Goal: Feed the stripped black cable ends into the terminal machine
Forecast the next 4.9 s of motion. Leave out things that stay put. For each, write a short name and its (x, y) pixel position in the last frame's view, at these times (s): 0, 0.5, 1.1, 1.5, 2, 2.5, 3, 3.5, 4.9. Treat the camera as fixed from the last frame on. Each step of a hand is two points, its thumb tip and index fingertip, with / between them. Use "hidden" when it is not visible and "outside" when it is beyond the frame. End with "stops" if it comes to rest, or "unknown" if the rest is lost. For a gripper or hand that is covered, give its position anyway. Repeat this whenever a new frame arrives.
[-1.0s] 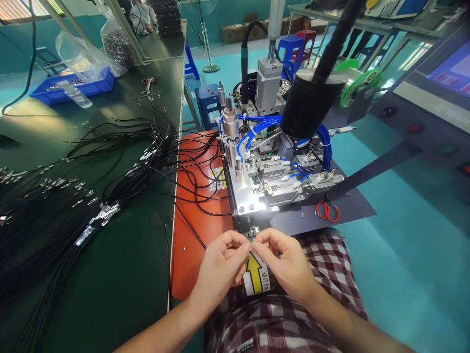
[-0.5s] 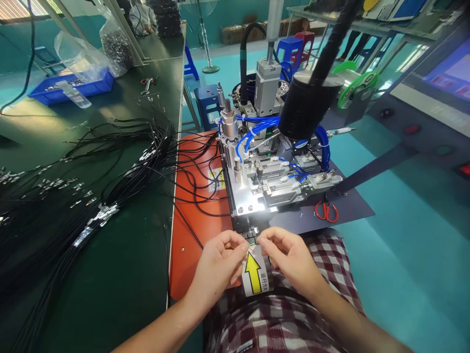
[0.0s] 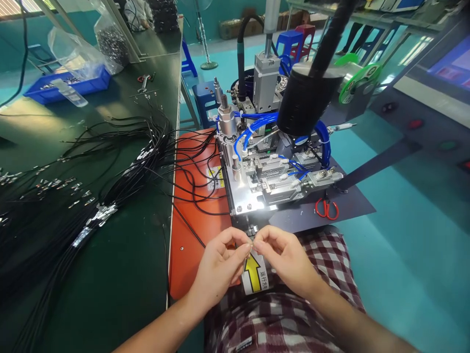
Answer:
black cable with stripped end: (191, 227) (201, 214) stops
left hand: (252, 243)/(247, 249) (247, 238)/(257, 239) (241, 237)/(252, 231) (240, 238)/(252, 231) (244, 239)/(252, 233) stops
right hand: (255, 242)/(258, 252) (263, 228)/(267, 236) (258, 224)/(264, 233) (260, 224)/(264, 232) stops

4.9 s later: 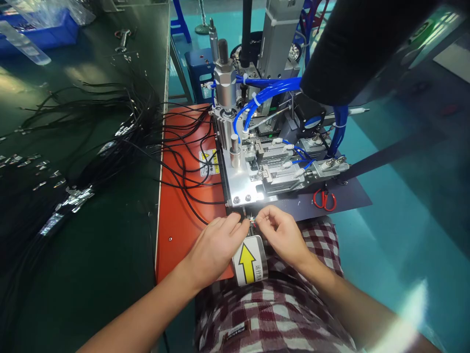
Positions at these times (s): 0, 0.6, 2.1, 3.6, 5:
left hand: (240, 232)/(247, 225) (240, 231)/(247, 225) (236, 231)/(246, 226) (234, 231)/(247, 222) (206, 247)/(224, 231)
right hand: (258, 219)/(259, 226) (257, 217)/(259, 224) (253, 215)/(257, 224) (255, 212)/(259, 224) (275, 228)/(279, 242)

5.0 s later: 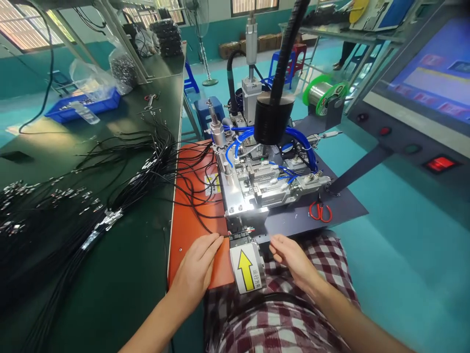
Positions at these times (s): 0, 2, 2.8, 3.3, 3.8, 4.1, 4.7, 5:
black cable with stripped end: (200, 220) (204, 208) stops
black cable with stripped end: hidden (198, 267) (172, 272) (177, 266) stops
left hand: (211, 252)/(226, 238) (175, 275)/(184, 284) (246, 244)/(251, 247) (245, 241)/(250, 236) (249, 242)/(248, 248) (252, 246)/(248, 253) stops
right hand: (269, 235)/(276, 249) (255, 280)/(253, 252) (252, 233)/(251, 240) (250, 233)/(254, 244) (247, 246)/(251, 256) (256, 241)/(259, 248) (256, 246)/(258, 250) (256, 247)/(258, 250)

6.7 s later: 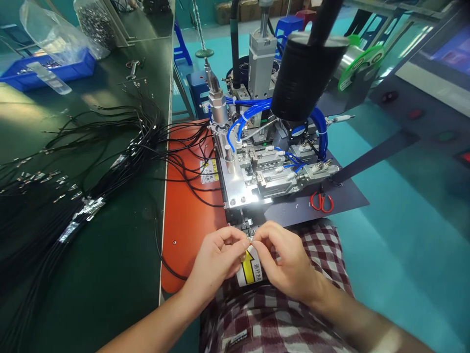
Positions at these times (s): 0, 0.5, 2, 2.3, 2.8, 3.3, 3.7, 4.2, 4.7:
black cable with stripped end: (171, 270) (170, 265) (170, 254) stops
left hand: (252, 240)/(246, 249) (245, 238)/(247, 239) (238, 233)/(247, 224) stops
right hand: (257, 242)/(256, 249) (256, 226)/(262, 236) (256, 219)/(258, 225) (256, 220)/(258, 227) (254, 218)/(258, 227) stops

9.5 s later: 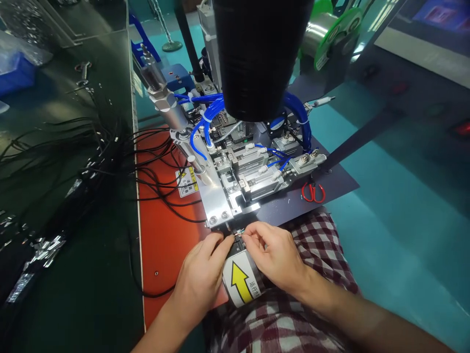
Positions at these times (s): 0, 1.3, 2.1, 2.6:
black cable with stripped end: (149, 295) (148, 299) (147, 305) (145, 300)
left hand: (222, 251)/(233, 239) (221, 255)/(235, 238) (221, 255)/(234, 236) (209, 292)/(204, 259)
right hand: (249, 235)/(247, 243) (243, 226)/(247, 237) (254, 220)/(258, 235) (276, 236)/(282, 251)

